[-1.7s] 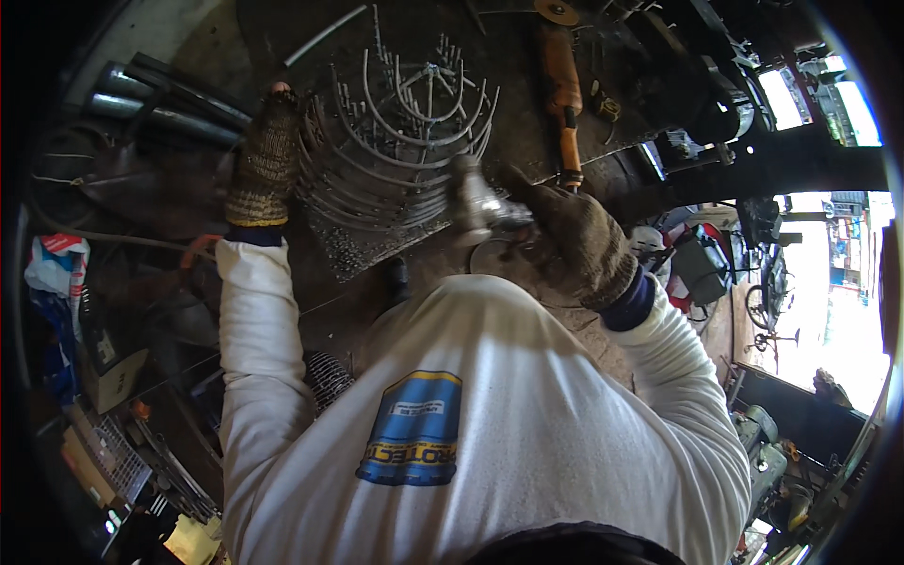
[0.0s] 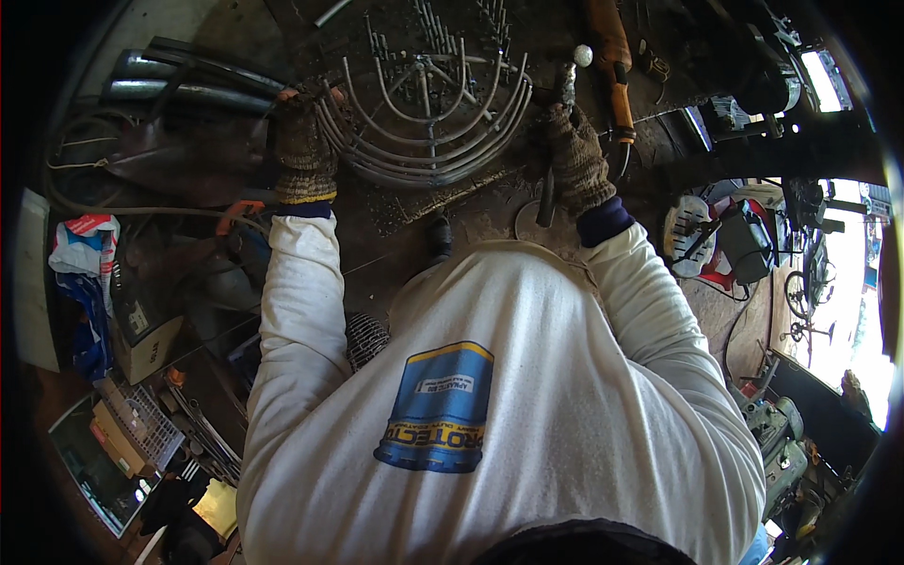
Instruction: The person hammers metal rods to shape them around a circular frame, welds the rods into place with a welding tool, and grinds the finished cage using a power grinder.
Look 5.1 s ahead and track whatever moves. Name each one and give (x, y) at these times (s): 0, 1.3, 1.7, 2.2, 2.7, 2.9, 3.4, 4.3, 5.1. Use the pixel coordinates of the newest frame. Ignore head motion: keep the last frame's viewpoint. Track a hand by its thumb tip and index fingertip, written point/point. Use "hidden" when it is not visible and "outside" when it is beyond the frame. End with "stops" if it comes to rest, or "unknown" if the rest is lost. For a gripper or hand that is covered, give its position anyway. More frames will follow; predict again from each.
curved metal rod cage: (424, 120) (429, 113) (424, 117) (418, 118) (429, 119) (453, 120) (455, 126) (441, 109) (419, 110)
metal-handled hammer: (561, 127) (552, 113) (565, 120) (581, 143) (580, 152) stops
left hand: (320, 103)/(314, 84) (292, 101)/(320, 85) (286, 113)/(302, 106) (289, 93)/(320, 83) (304, 81)/(332, 74) (318, 75)/(347, 75) (327, 80)/(325, 65) (308, 52)/(333, 44) (306, 103)/(320, 79)
right hand: (548, 109)/(538, 110) (533, 87)/(523, 101) (541, 100)/(536, 102) (564, 133)/(575, 116) (553, 79)/(563, 53) (553, 73)/(545, 46) (537, 78)/(528, 74) (609, 62)/(530, 55) (579, 43)/(509, 48)

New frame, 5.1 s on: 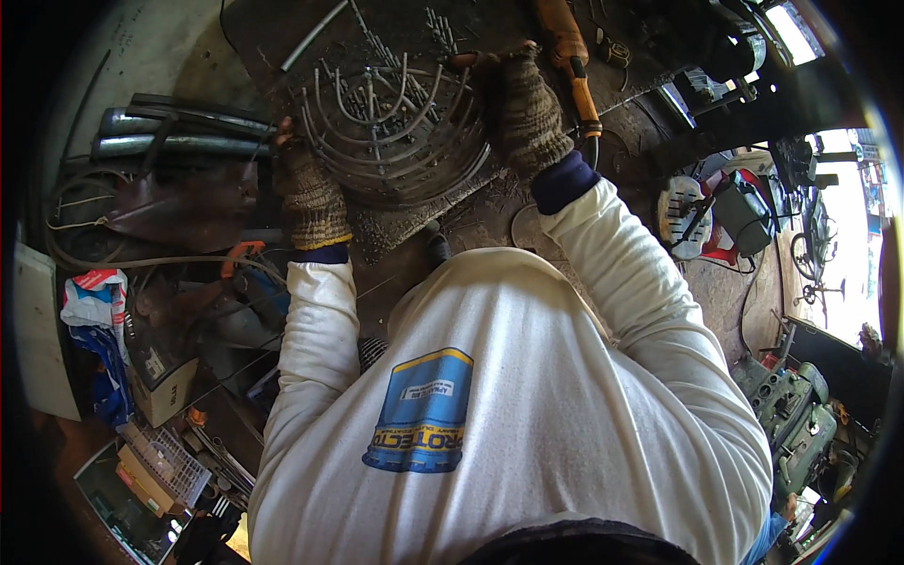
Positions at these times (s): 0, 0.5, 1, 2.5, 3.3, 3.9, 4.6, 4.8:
curved metal rod cage: (391, 137) (403, 123) (371, 102) (394, 69) (408, 79) (408, 81) (414, 78) (397, 79)
left hand: (289, 141)/(298, 118) (301, 140)/(296, 115) (270, 106)/(296, 103) outside (371, 13)/(344, 6) (371, 21)/(344, 16) (378, 16)/(354, 20) (359, 25)/(346, 31)
right hand: (529, 47)/(466, 64) (522, 54)/(487, 83) (547, 99)/(464, 97) (473, 127)/(445, 131) (468, 136)/(433, 146) (482, 152)/(449, 152) (434, 162)/(471, 108) (434, 157)/(466, 127)

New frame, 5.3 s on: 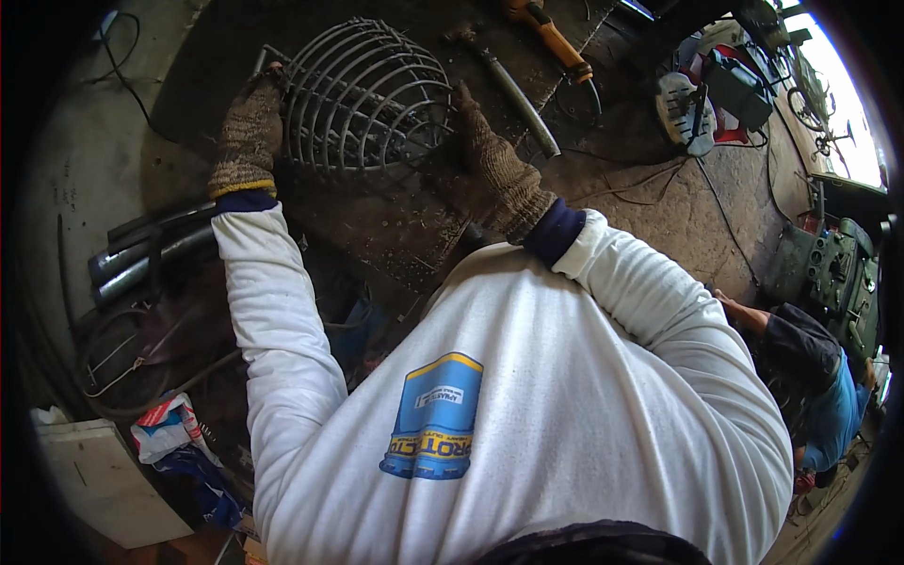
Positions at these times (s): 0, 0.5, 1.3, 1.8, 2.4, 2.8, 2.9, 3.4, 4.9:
curved metal rod cage: (367, 99) (377, 102) (377, 99) (373, 97) (369, 99) (369, 99) (369, 99) (376, 93) (386, 101)
left hand: (282, 82)/(281, 64) (273, 87)/(281, 61) (285, 67)/(290, 67) (283, 60)/(273, 69) (267, 110)/(267, 82) (260, 134)/(250, 112) (264, 134)/(252, 113) (286, 81)/(293, 50) (250, 206)/(277, 149)
right hand: (430, 171)/(441, 109) (447, 146)/(471, 78) (530, 127)/(558, 67) (521, 139)/(540, 100) (526, 143)/(542, 98) (549, 150)/(554, 117) (549, 153)/(549, 122) (566, 125)/(571, 105) (562, 129)/(534, 99)

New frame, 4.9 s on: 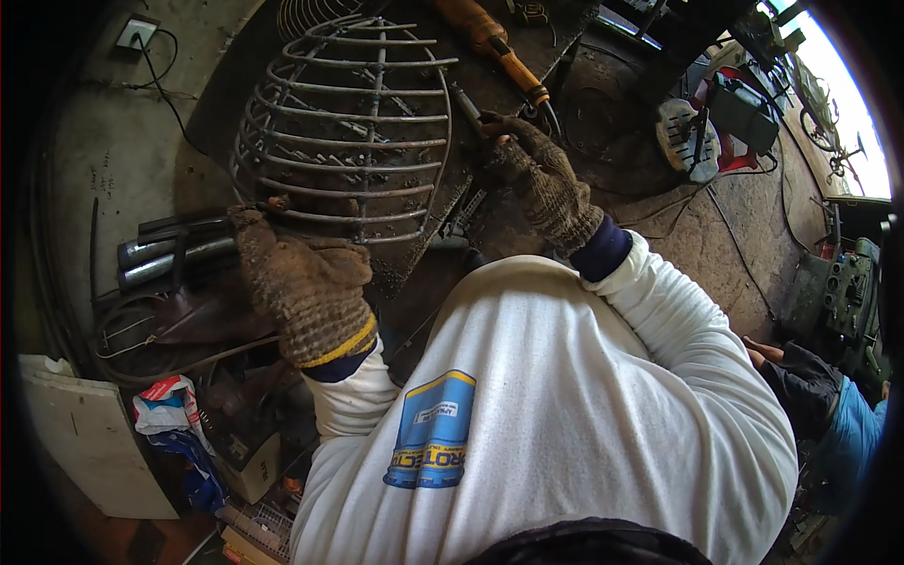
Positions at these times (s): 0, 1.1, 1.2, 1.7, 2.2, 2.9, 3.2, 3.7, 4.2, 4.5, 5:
curved metal rod cage: (346, 134) (357, 140) (359, 141) (357, 151) (373, 164) (365, 160) (375, 153) stops
left hand: (240, 213)/(267, 172) (340, 216)/(350, 182) unknown
right hand: (495, 146)/(481, 124) (426, 169)/(425, 136) (429, 168)/(433, 142) (440, 176)/(444, 145) (491, 201)/(485, 157) (622, 178)/(620, 160) (640, 137)/(631, 124) (616, 160)/(610, 145) (638, 147)/(629, 145) (639, 130)/(639, 126) (686, 152)/(694, 149)

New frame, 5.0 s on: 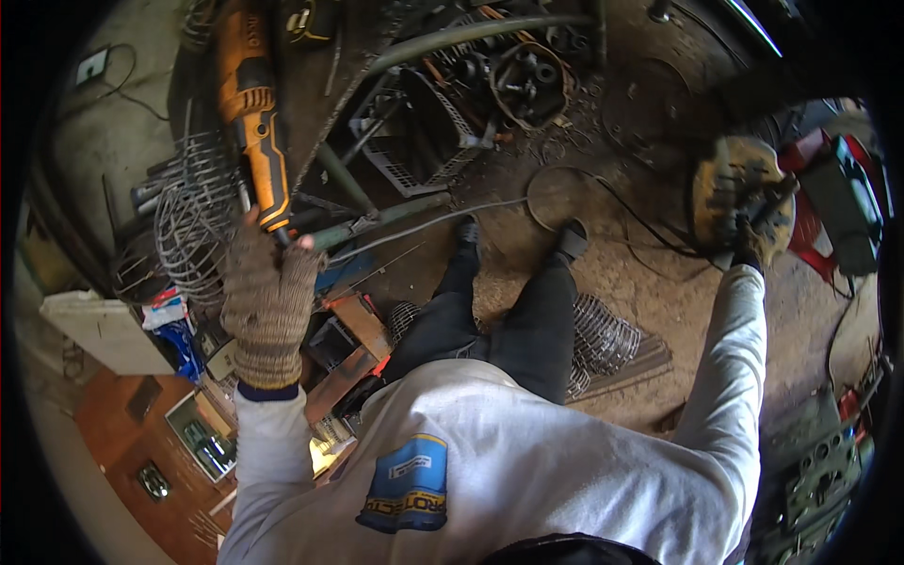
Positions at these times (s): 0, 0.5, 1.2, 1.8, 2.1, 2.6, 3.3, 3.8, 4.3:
welding electrode holder: (763, 209) (770, 255) (694, 335) (238, 302) (229, 294) (250, 191) (238, 216) (234, 249) (241, 265)
thin straight metal rod: hidden hidden (311, 210) (182, 323) (151, 294) (145, 273) (144, 272) (140, 280) (135, 279)
left hand: (298, 239)/(251, 209) (350, 190)/(313, 165) (271, 177)/(277, 168) (205, 367)/(200, 341) (167, 332)/(151, 314) (147, 327)/(137, 303) (143, 326)/(133, 301) (151, 334)/(140, 310) (154, 333)/(140, 311)
right hand: (744, 213)/(759, 213) (726, 257)/(730, 259) (576, 376)/(636, 308) (297, 370)/(320, 295) (269, 349)/(298, 283) (298, 275)/(311, 234) (287, 288)/(294, 245) (284, 299)/(283, 238) (290, 304)/(282, 236)

